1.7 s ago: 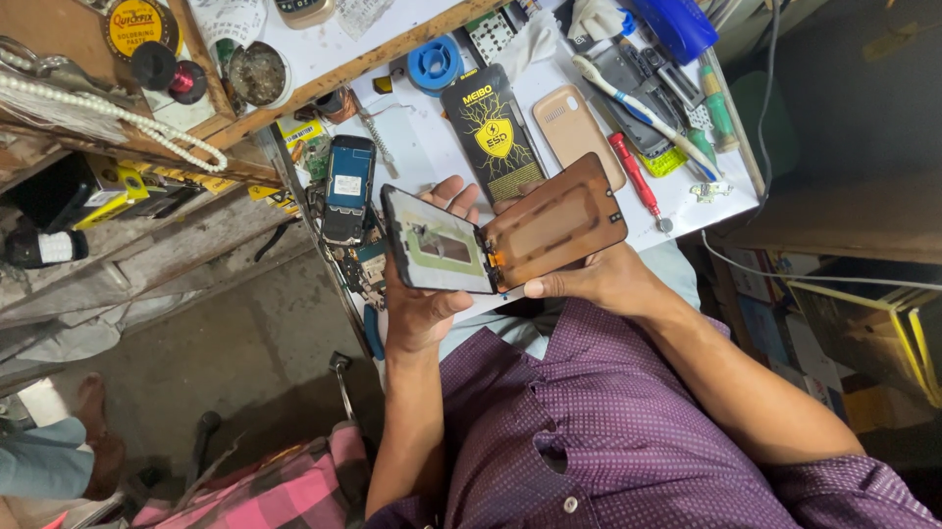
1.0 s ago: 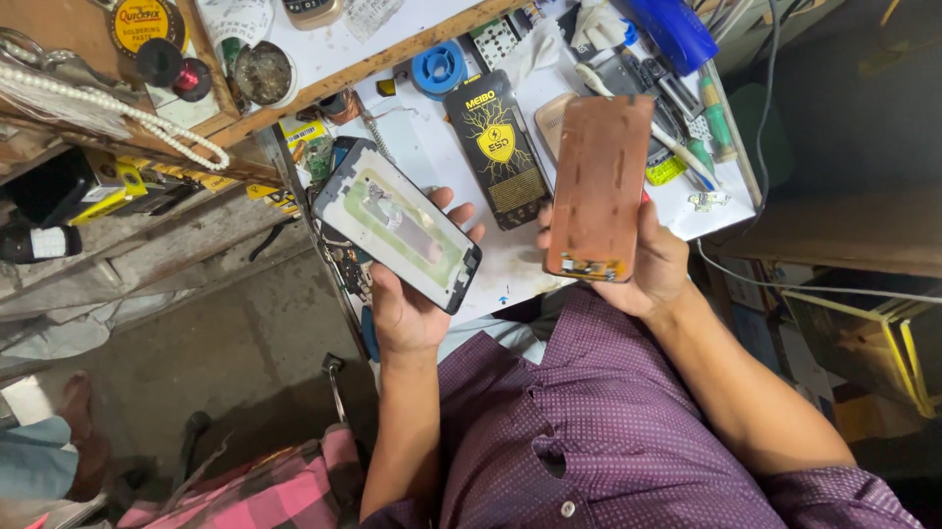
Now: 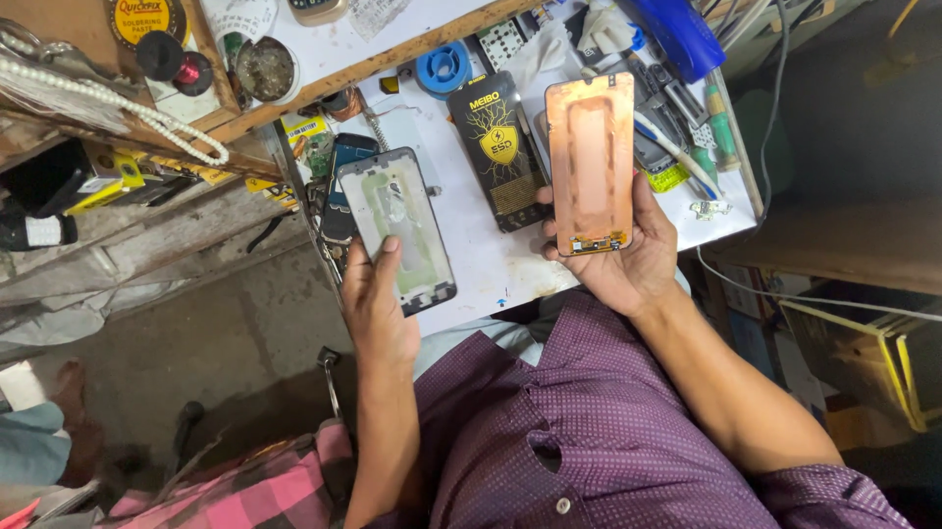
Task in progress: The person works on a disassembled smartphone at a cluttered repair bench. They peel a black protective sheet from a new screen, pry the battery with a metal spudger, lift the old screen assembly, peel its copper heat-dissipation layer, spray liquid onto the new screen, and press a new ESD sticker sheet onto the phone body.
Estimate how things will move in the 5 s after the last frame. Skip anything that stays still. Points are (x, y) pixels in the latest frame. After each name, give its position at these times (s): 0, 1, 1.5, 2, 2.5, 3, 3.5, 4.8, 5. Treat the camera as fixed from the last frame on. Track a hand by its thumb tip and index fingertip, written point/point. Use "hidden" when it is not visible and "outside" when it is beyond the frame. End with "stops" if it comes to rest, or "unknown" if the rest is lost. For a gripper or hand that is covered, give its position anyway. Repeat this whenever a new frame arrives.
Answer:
smartphone body with exposed grey frame: (399, 231) (480, 216) (470, 226) stops
copper-backed phone screen: (592, 165) (583, 186) (554, 211) (547, 215) (541, 212) (547, 211) (538, 216) (536, 227) (534, 229)
left hand: (390, 240)/(387, 212) (476, 235)/(448, 207) (510, 205)/(507, 193) (502, 203)/(503, 199) (490, 200)/(502, 202) (498, 202)/(499, 199) (483, 199)/(491, 203) (456, 183)/(475, 182) (487, 192)/(476, 190)
right hand: (647, 174)/(570, 160) (642, 187)/(562, 179) (613, 207)/(533, 212) (601, 213)/(525, 216) (598, 210)/(523, 214) (605, 206)/(528, 210) (594, 211)/(522, 217) (592, 219)/(520, 226) (590, 220)/(520, 227)

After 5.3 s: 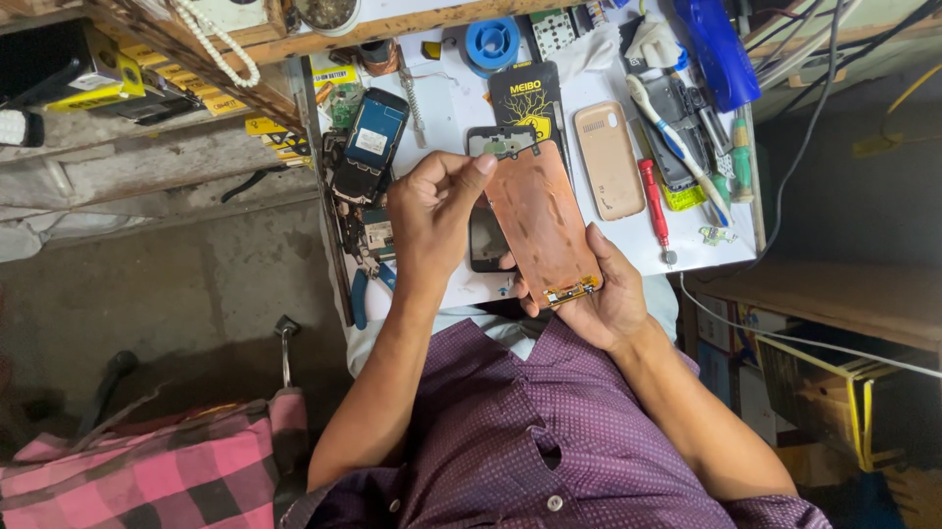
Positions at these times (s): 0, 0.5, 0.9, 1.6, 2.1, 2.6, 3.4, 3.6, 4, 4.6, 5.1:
copper-backed phone screen: (540, 225) (550, 217) (547, 217) (501, 164) (502, 172) (502, 143) (464, 135) (458, 134) (453, 138) (452, 142) (452, 150)
left hand: (488, 159)/(486, 175) (472, 168)/(477, 158) (490, 176)/(499, 182) (479, 160)/(478, 174) (482, 171)/(482, 182) (506, 208)/(500, 181) (488, 198)/(466, 168) (484, 198)/(458, 166) (476, 203)/(452, 171) (471, 205)/(448, 175) (469, 216)/(449, 184)
right hand: (599, 224)/(523, 222) (609, 217)/(533, 214) (603, 216)/(526, 212) (547, 237)/(542, 173) (530, 238)/(538, 179) (529, 213)/(542, 155) (534, 197)/(520, 157) (531, 202)/(514, 164) (527, 212)/(514, 170) (519, 213)/(510, 169) (519, 219)/(513, 187)

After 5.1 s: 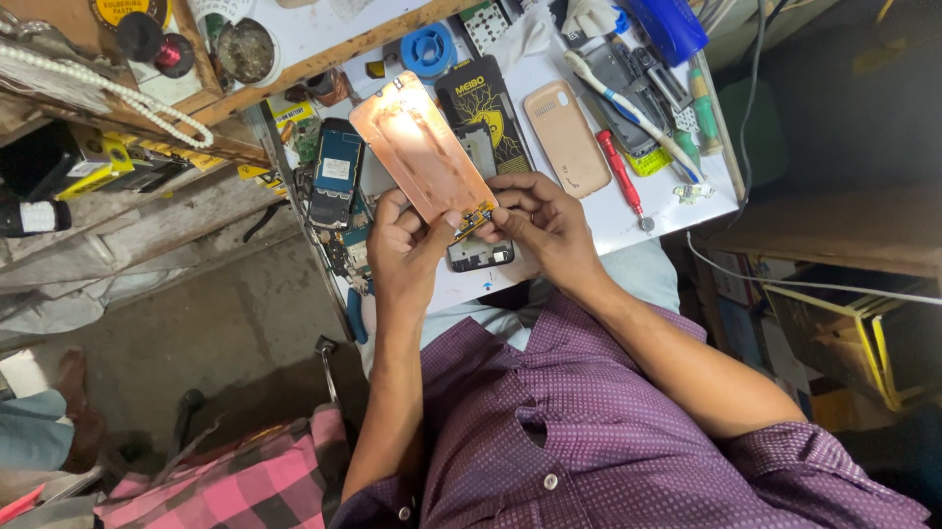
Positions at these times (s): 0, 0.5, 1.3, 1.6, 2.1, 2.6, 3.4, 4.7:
copper-backed phone screen: (424, 157) (421, 160) (385, 165) (400, 169) (416, 171) (307, 190) (469, 205) (447, 175)
black and yellow MEIBO ESD sheet: (486, 128) (486, 128) (486, 128) (486, 128) (486, 128) (486, 128) (484, 131) (585, 307)
left hand: (453, 217)/(429, 190) (462, 223)/(428, 189) (436, 231)/(401, 201) (448, 231)/(416, 203) (463, 234)/(430, 205) (385, 231)/(339, 215) (500, 265)/(478, 231) (488, 234)/(463, 207)
right hand: (501, 211)/(490, 181) (497, 215)/(486, 186) (699, 176)/(686, 191) (591, 268)/(591, 258) (561, 262)/(569, 251) (561, 261)/(561, 247) (475, 90)/(473, 30) (623, 282)/(647, 238)

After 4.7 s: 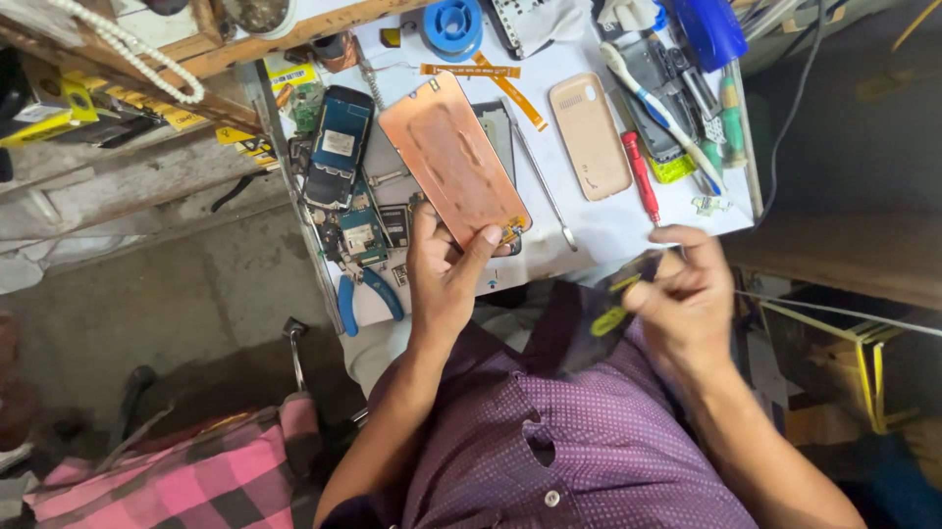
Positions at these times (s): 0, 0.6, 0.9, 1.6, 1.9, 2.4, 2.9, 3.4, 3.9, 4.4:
copper-backed phone screen: (453, 163) (447, 158) (452, 160) (457, 163) (457, 166) (462, 166) (468, 167) (478, 167) (483, 165) (495, 169)
black and yellow MEIBO ESD sheet: (596, 316) (605, 302) (598, 320) (638, 158) (624, 166) (595, 214) (594, 197) (581, 177) (600, 196) (587, 198)
left hand: (492, 230)/(467, 199) (485, 220)/(462, 189) (487, 222)/(464, 194) (493, 231)/(468, 204) (493, 233)/(466, 200) (496, 234)/(473, 205) (497, 234)/(478, 206) (502, 237)/(485, 207) stops
right hand: (629, 291)/(655, 247) (580, 311)/(551, 302) (570, 364)/(545, 336) (557, 220)/(559, 214) (545, 220)/(544, 213) (540, 221)/(540, 217) (539, 225)/(542, 214) (543, 226)/(539, 214) (546, 229)/(547, 218) (546, 231)/(548, 223)

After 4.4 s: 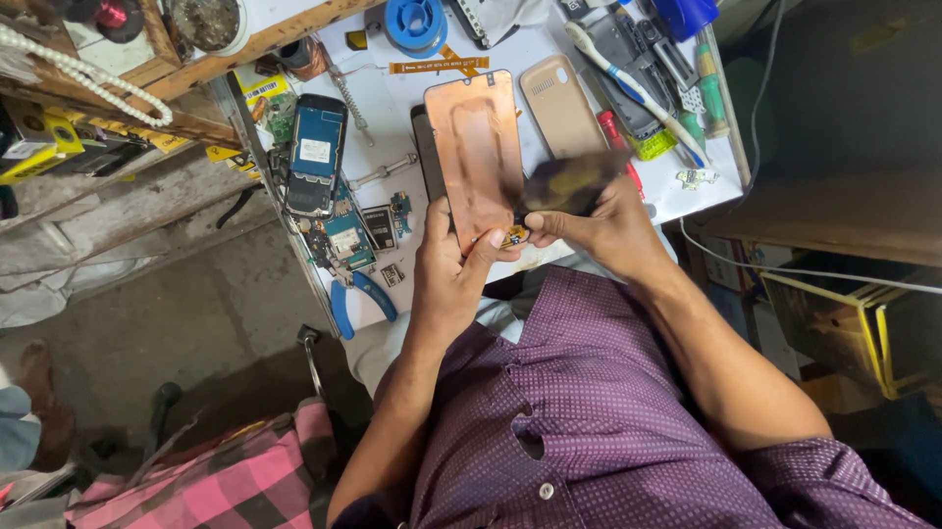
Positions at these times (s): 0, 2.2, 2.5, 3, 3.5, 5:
copper-backed phone screen: (478, 162) (439, 177) (455, 162) (475, 164) (488, 164) (456, 176)
black and yellow MEIBO ESD sheet: (573, 182) (465, 121) (486, 98) (504, 105) (516, 109) (485, 122)
clear spray bottle with yellow label: hidden outside (625, 255) (609, 257) (640, 262) outside
left hand: (495, 231)/(475, 202) (486, 224)/(468, 183) (502, 209)/(478, 161) (515, 215)/(495, 164) (522, 214)/(512, 172) (499, 225)/(476, 169)
right hand: (535, 219)/(537, 210) outside (580, 245)/(627, 137) (556, 243)/(575, 164) (586, 253)/(597, 156) unknown

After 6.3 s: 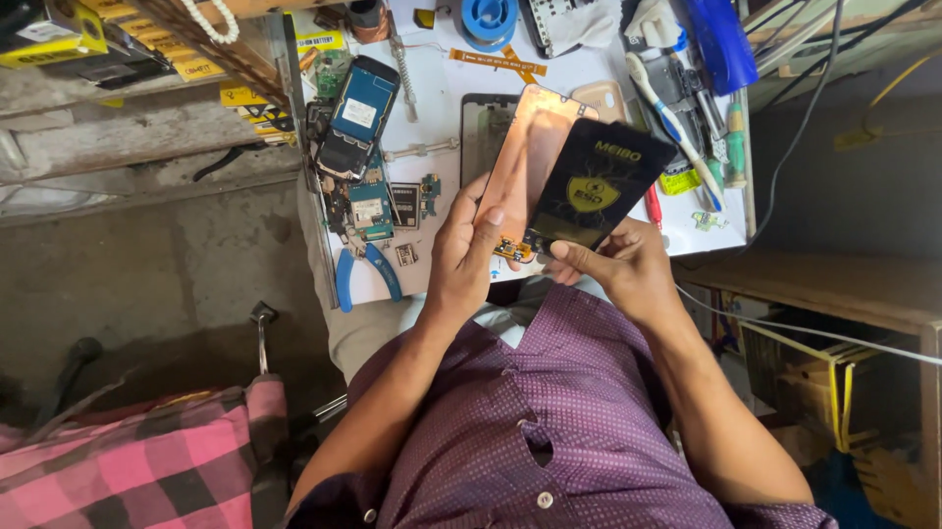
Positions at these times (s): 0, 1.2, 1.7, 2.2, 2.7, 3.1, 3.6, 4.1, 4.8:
black and yellow MEIBO ESD sheet: (593, 191) (608, 217) (594, 210) (609, 202) (605, 215) (601, 224) (597, 236) (593, 271) (586, 181)
left hand: (496, 211)/(502, 175) (487, 209)/(484, 173) (494, 212)/(495, 177) (494, 210)/(493, 172) (493, 212)/(493, 174) (492, 213)/(492, 177) (492, 213)/(491, 179) (488, 214)/(489, 181) (482, 213)/(479, 179)
right hand: (561, 249)/(559, 241) (543, 261)/(542, 257) (542, 258)/(536, 254) (551, 259)/(548, 250) (542, 264)/(539, 262) (532, 266)/(529, 266) (529, 265)/(526, 264) (533, 269)/(530, 261) (533, 243)/(528, 247)

